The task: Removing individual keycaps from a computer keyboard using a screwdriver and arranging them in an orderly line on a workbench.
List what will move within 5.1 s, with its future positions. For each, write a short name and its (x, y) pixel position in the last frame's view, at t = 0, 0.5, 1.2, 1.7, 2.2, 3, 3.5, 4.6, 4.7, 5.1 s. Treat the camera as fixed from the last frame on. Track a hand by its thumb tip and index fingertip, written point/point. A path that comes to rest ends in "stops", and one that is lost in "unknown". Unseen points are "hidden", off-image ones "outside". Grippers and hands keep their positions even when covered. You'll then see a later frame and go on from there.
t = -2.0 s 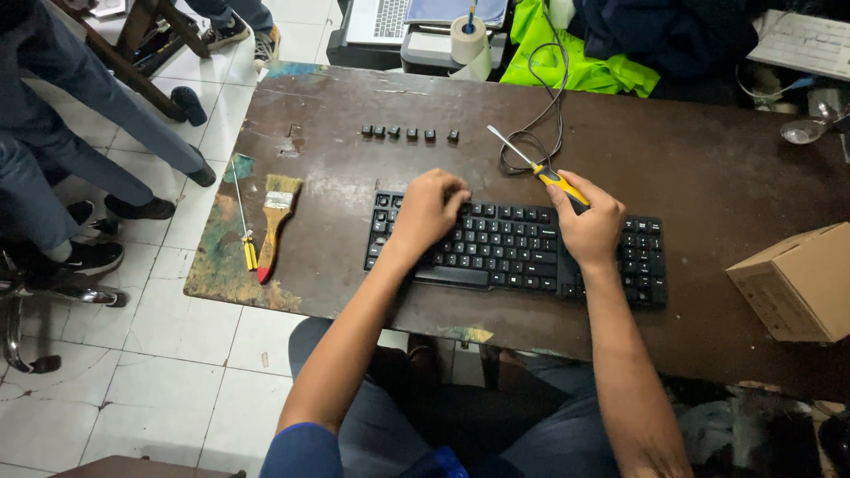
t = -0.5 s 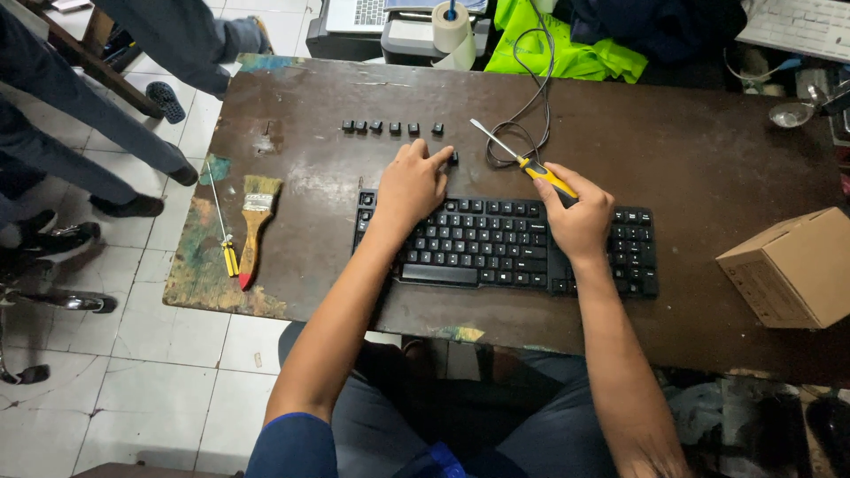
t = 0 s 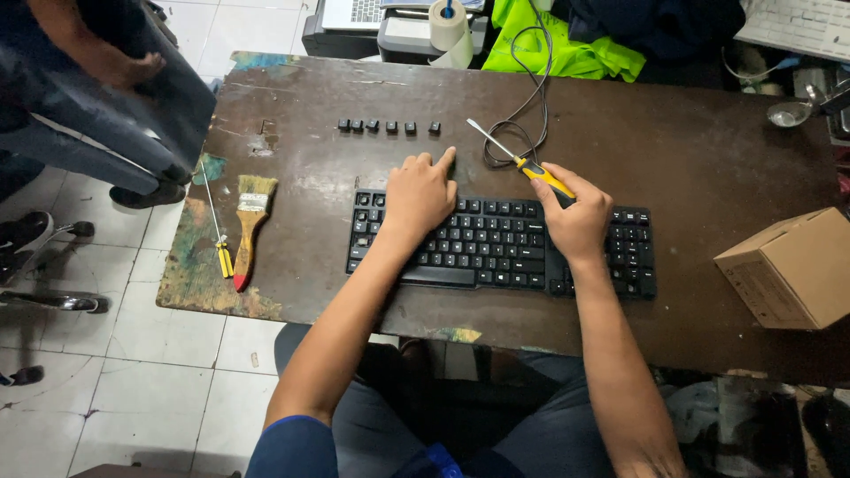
black keycap: (452, 158) (452, 147) (453, 132) stops
left hand: (447, 182)/(452, 152) (438, 174)/(449, 136) (430, 164)/(441, 109) (443, 160)/(451, 115) (441, 162)/(449, 119) (441, 161)/(451, 126) (439, 162)/(447, 117) (462, 175)/(456, 173) (458, 171)/(456, 170) (455, 164)/(463, 152)

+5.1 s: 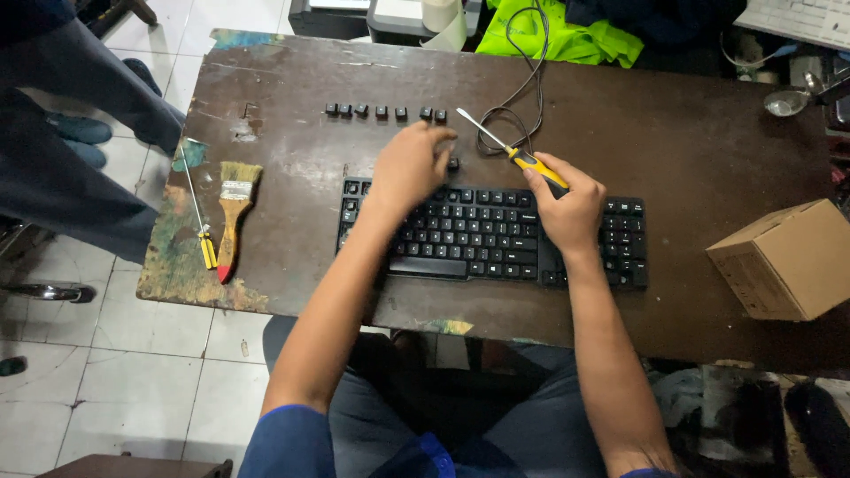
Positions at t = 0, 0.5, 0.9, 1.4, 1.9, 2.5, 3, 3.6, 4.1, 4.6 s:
yellow and black screwdriver: (519, 157) (520, 158) (520, 160) (518, 158) (518, 158) (518, 158) (521, 156) (515, 163) (534, 163) (546, 159)
black keycap: (453, 165) (454, 163) (454, 139) (454, 118) hidden hidden (457, 118) stops
left hand: (448, 152)/(455, 140) (459, 193)/(451, 164) (450, 171)/(451, 139) (449, 152)/(452, 116) (453, 151)/(454, 117) (454, 154)/(454, 117) (472, 216)/(469, 196) (459, 172)/(451, 166) (471, 160)/(471, 156) (461, 182)/(469, 156)
right hand: (529, 169)/(535, 155) (528, 170)/(535, 154) (529, 170)/(535, 154) (529, 170)/(535, 154) (528, 169)/(535, 155) (529, 168)/(535, 154) (530, 169)/(536, 154) (524, 179)/(532, 161) (541, 182)/(550, 164) (552, 178)/(565, 159)

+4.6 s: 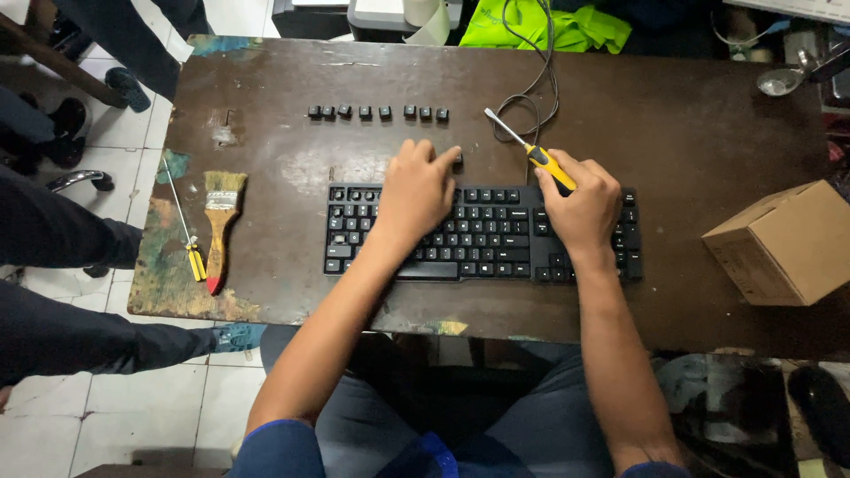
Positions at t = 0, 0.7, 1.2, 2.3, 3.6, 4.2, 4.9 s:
black keycap: (458, 159) (461, 120) stops
left hand: (449, 180)/(456, 154) (449, 153)/(460, 120) (445, 151)/(458, 101) (484, 190)/(475, 185) (487, 197)/(486, 163) (470, 177)/(474, 148) (477, 160)/(475, 144)

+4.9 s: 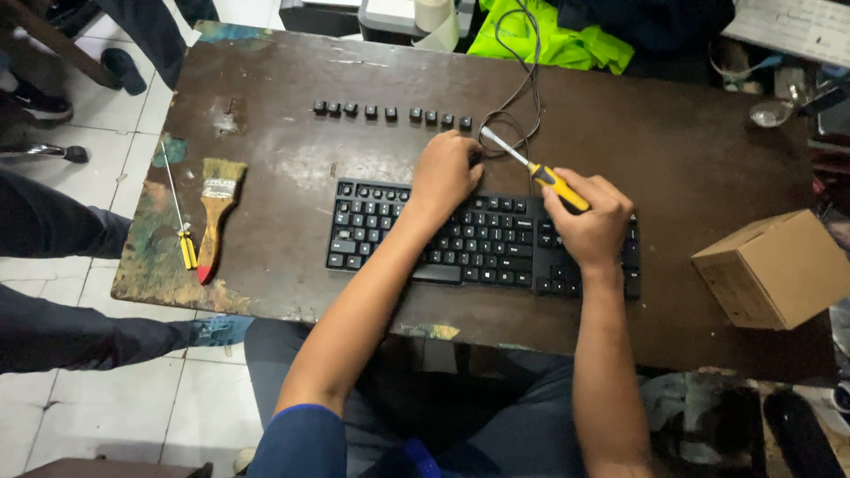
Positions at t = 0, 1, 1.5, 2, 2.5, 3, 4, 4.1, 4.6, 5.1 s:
black keycap: (475, 155) hidden hidden (484, 126) stops
left hand: (479, 168)/(479, 153) (484, 139)/(490, 122) (477, 142)/(479, 121) (488, 194)/(479, 167) (485, 209)/(484, 203) (475, 169)/(467, 168) (469, 180)/(479, 165) (468, 179)/(480, 164) (468, 182)/(485, 165) (476, 166)/(480, 161)
right hand: (547, 188)/(555, 169) (557, 192)/(563, 172) (558, 190)/(564, 173) (552, 189)/(568, 172) stops

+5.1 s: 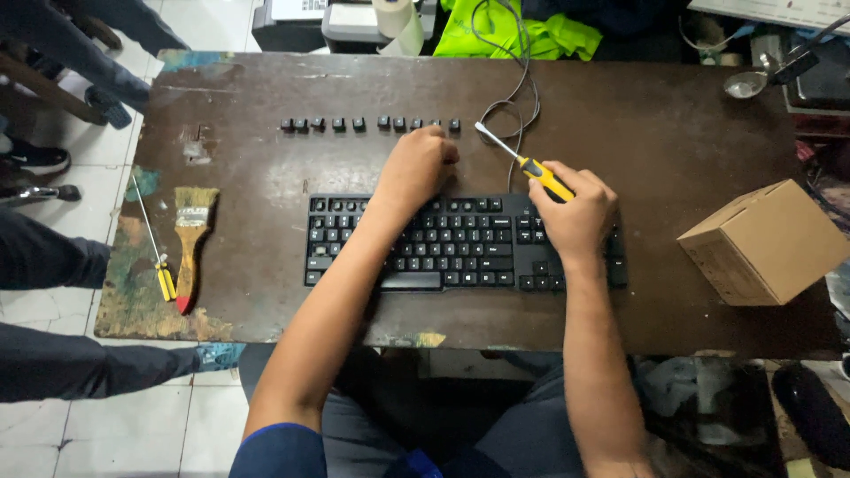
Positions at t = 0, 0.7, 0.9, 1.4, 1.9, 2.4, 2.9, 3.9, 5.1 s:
yellow and black screwdriver: (526, 165) (527, 163) (524, 164) (527, 164) (538, 160) (600, 112) (536, 96) (568, 97) (569, 98)
black keycap: (447, 176) (442, 177) (441, 178) (474, 152) (468, 124) (462, 91) (464, 121) (475, 127) (476, 127)
black keyboard cable: (509, 114) (509, 114) (509, 114) (509, 114) (509, 114) (509, 114) (530, 90) (563, 86) (563, 86)
left hand: (450, 167)/(453, 161) (439, 187)/(442, 164) (435, 190)/(440, 168) (472, 161)/(472, 151) (470, 136)/(470, 118) (468, 99)/(461, 82) (466, 135)/(459, 116) (477, 141)/(478, 116) (493, 211)/(483, 184)
right hand: (533, 184)/(547, 163) (534, 184)/(546, 164) (534, 180)/(546, 163) (536, 179)/(552, 162) (543, 177)/(555, 160) (557, 143)/(574, 129) (520, 131)/(550, 110) (557, 123)/(580, 120) (559, 121)/(579, 119)

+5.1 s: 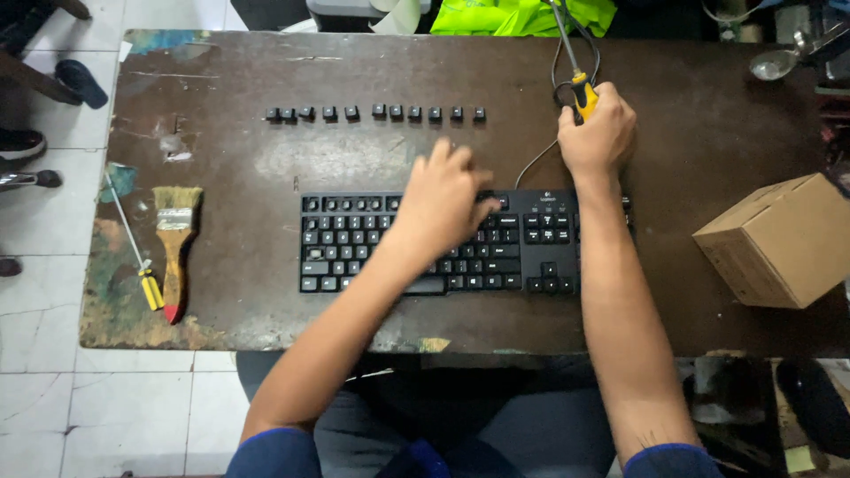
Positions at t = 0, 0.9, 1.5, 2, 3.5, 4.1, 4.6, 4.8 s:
black keycap: hidden (473, 152) (473, 153) (475, 158) (498, 113) stops
left hand: (498, 208)/(488, 178) (473, 145)/(471, 136) (464, 187)/(465, 148) (466, 188)/(469, 143) (491, 150)/(496, 111) (491, 154)/(502, 100) (508, 205)/(495, 189) (505, 206)/(488, 190)

